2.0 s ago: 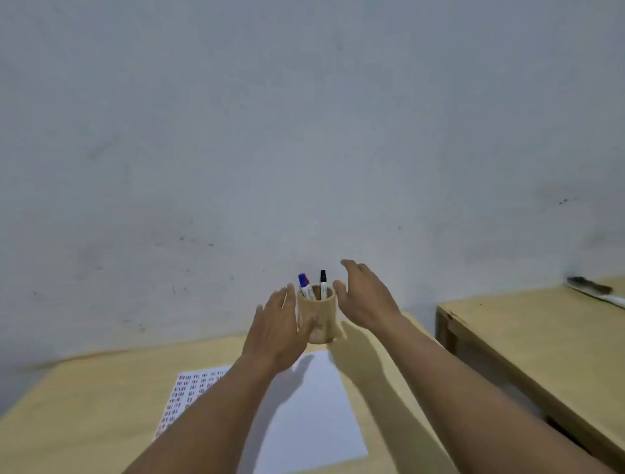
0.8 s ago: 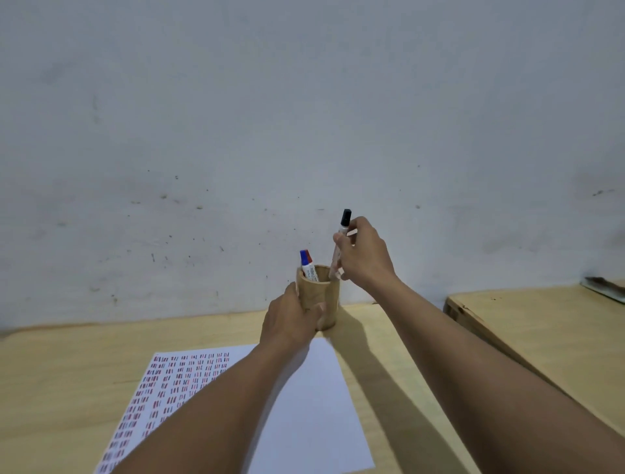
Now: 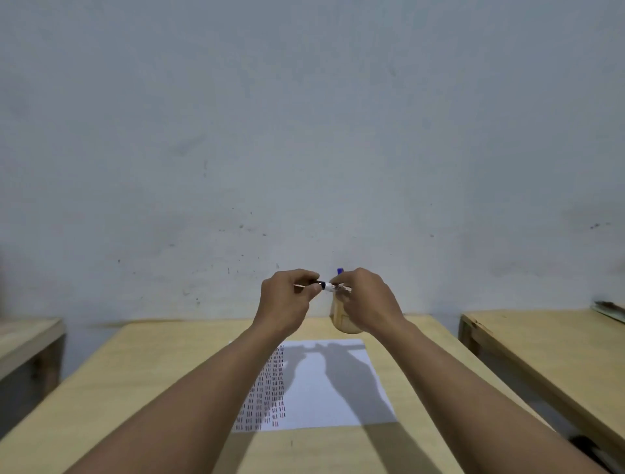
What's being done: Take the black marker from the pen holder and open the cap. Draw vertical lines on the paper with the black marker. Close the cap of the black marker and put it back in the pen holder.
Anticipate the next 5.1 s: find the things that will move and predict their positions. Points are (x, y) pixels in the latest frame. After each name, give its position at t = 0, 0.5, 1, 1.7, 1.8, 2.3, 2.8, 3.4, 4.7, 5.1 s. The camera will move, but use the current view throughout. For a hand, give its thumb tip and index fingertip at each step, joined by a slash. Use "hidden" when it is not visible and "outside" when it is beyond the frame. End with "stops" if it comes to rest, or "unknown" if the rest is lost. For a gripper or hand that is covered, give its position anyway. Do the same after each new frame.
black marker with white barrel: (336, 288) (340, 295) (314, 308) (309, 331) (308, 340) (309, 369) (309, 378) (315, 375) (314, 335) (319, 323)
black marker cap: (320, 284) (301, 291) (258, 314) (213, 356) (212, 360) (212, 360) (212, 360) (212, 360) (262, 334) (274, 328)
left hand: (315, 285)/(320, 279) (291, 290)/(300, 291) (253, 310)/(256, 314) (207, 354)/(206, 333) (203, 363)/(199, 341) (196, 394)/(202, 372) (197, 397)/(202, 374) (197, 399)/(202, 376) (256, 328)/(260, 328) (270, 321)/(274, 324)
right hand: (343, 289)/(331, 284) (313, 281)/(307, 295) (289, 303)/(285, 310) (283, 338)/(278, 349) (282, 351)/(282, 362) (282, 386)/(290, 391) (288, 398)/(295, 410) (292, 392)/(299, 404) (296, 328)/(293, 336) (299, 317)/(296, 325)

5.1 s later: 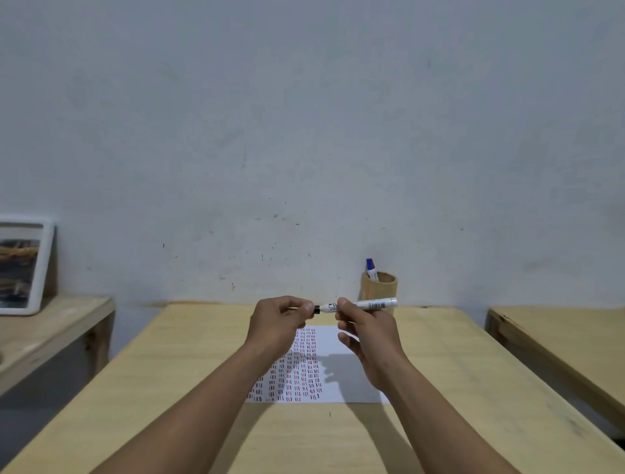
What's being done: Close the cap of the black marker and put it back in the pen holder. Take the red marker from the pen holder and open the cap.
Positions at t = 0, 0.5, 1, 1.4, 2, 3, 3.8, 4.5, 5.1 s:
black marker with white barrel: (357, 306) (365, 301) (372, 292) (399, 264) (392, 267) hidden hidden (385, 277) (385, 277)
black marker cap: (314, 309) (325, 300) (353, 281) (392, 243) (392, 252) hidden hidden (385, 264) (385, 264)
red marker with white barrel: hidden hidden hidden hidden (377, 275) (376, 273) (386, 252) (376, 274) (353, 300)
red marker cap: hidden hidden (375, 263) (375, 263) (375, 263) (374, 263) (377, 235) (342, 266) (303, 297)
left hand: (311, 302)/(314, 305) (320, 294)/(326, 297) (349, 267)/(354, 275) (361, 261)/(362, 269) (387, 298)/(366, 281) (388, 299)/(376, 288) (363, 258)/(356, 253) (337, 261)/(342, 263) (302, 287)/(305, 298)
right hand: (338, 300)/(334, 307) (345, 296)/(343, 302) (370, 298)/(361, 291) (394, 262)/(389, 269) (390, 259)/(391, 263) (379, 276)/(375, 273) (382, 245)/(383, 245) (360, 272)/(362, 304) (329, 292)/(326, 299)

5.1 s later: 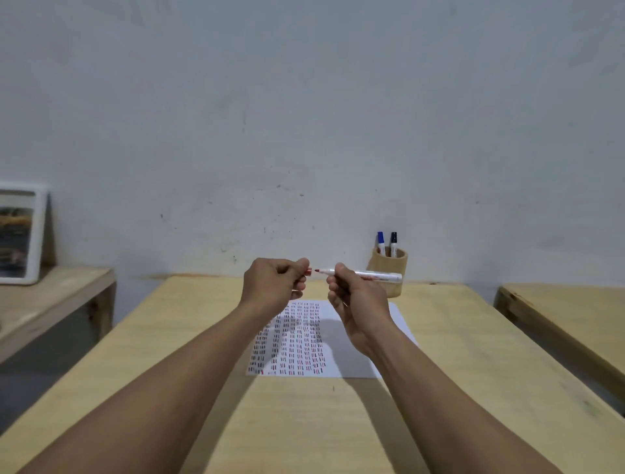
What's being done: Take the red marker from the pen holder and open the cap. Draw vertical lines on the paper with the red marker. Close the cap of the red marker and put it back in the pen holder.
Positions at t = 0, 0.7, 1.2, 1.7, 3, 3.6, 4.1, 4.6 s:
red marker with white barrel: (359, 275) (345, 290) (356, 325) (349, 331) (355, 316) (368, 275) (376, 269) (379, 270)
red marker cap: (307, 271) (272, 298) (251, 314) (251, 314) (253, 320) (317, 282) (332, 273) (350, 266)
left hand: (305, 260)/(309, 272) (245, 304)/(248, 300) (239, 337)/(241, 320) (238, 339)/(240, 320) (244, 322)/(251, 316) (310, 276)/(317, 279) (327, 267)/(333, 274) (346, 256)/(353, 264)
right hand: (335, 266)/(331, 273) (322, 294)/(316, 296) (335, 336)/(339, 352) (329, 346)/(340, 359) (332, 317)/(326, 327) (351, 272)/(343, 280) (355, 263)/(350, 274) (373, 263)/(401, 249)

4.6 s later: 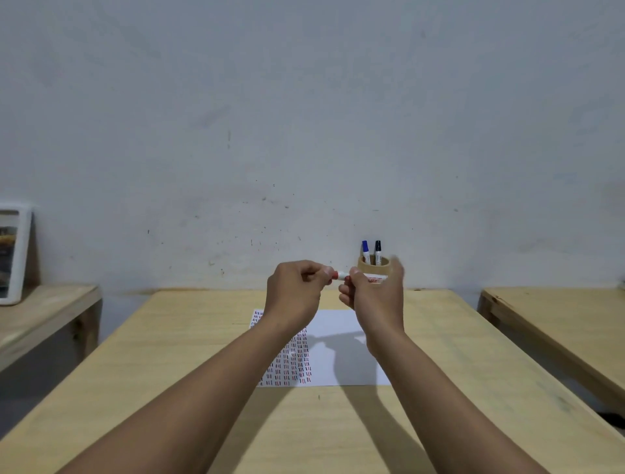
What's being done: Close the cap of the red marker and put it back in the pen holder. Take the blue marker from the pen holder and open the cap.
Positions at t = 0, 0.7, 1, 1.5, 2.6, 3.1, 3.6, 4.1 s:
red marker with white barrel: (360, 278) (393, 233) (390, 236) hidden hidden hidden (377, 260) (377, 260)
red marker cap: (333, 275) (390, 211) (397, 211) hidden hidden hidden (379, 248) (379, 248)
blue marker with white barrel: (366, 258) (366, 258) (366, 258) (367, 256) (361, 238) (339, 251) (353, 269) (340, 290)
blue marker cap: (364, 246) (364, 246) (364, 246) (366, 245) (351, 218) (319, 242) (311, 266) (244, 314)
left hand: (328, 266)/(335, 273) (343, 263)/(341, 252) (377, 275)/(351, 254) (367, 281)/(365, 273) (327, 256)/(325, 240) (318, 245)/(323, 242) (303, 263)/(308, 268) (233, 314)/(241, 302)
right hand: (355, 271)/(382, 257) (390, 227)/(385, 234) (394, 223)/(393, 221) (376, 248)/(380, 243) (356, 226)/(357, 229) (344, 246)/(344, 242) (324, 260)/(319, 266) (313, 289)/(309, 296)

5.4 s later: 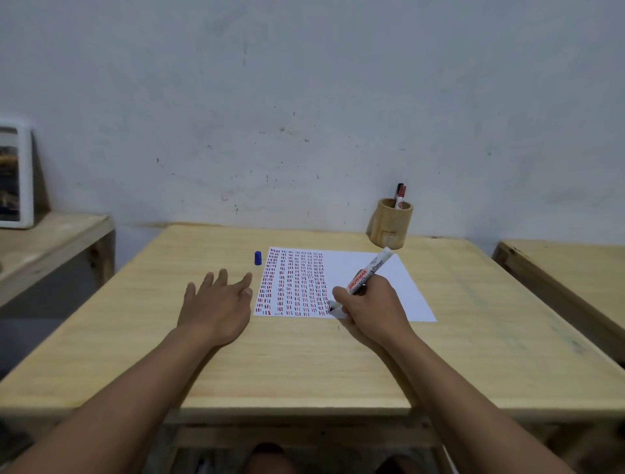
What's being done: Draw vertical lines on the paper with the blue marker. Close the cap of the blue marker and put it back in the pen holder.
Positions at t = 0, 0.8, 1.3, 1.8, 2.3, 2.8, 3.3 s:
blue marker with white barrel: (362, 279) (373, 265) (363, 262) (380, 235) (384, 235) (375, 231) (412, 194)
blue marker cap: (258, 258) (258, 258) (257, 251) (327, 236) (339, 231) (356, 222) (412, 169)
left hand: (244, 287)/(248, 269) (246, 267)/(241, 251) (256, 255)/(264, 250) (320, 229)/(323, 233) (332, 226)/(338, 230) (352, 212)/(357, 216) (366, 208)/(363, 207)
right hand: (340, 292)/(356, 305) (341, 267)/(349, 282) (343, 258)/(341, 268) (365, 226)/(354, 237) (367, 224)/(360, 234) (378, 237)/(371, 230) (411, 191)/(409, 199)

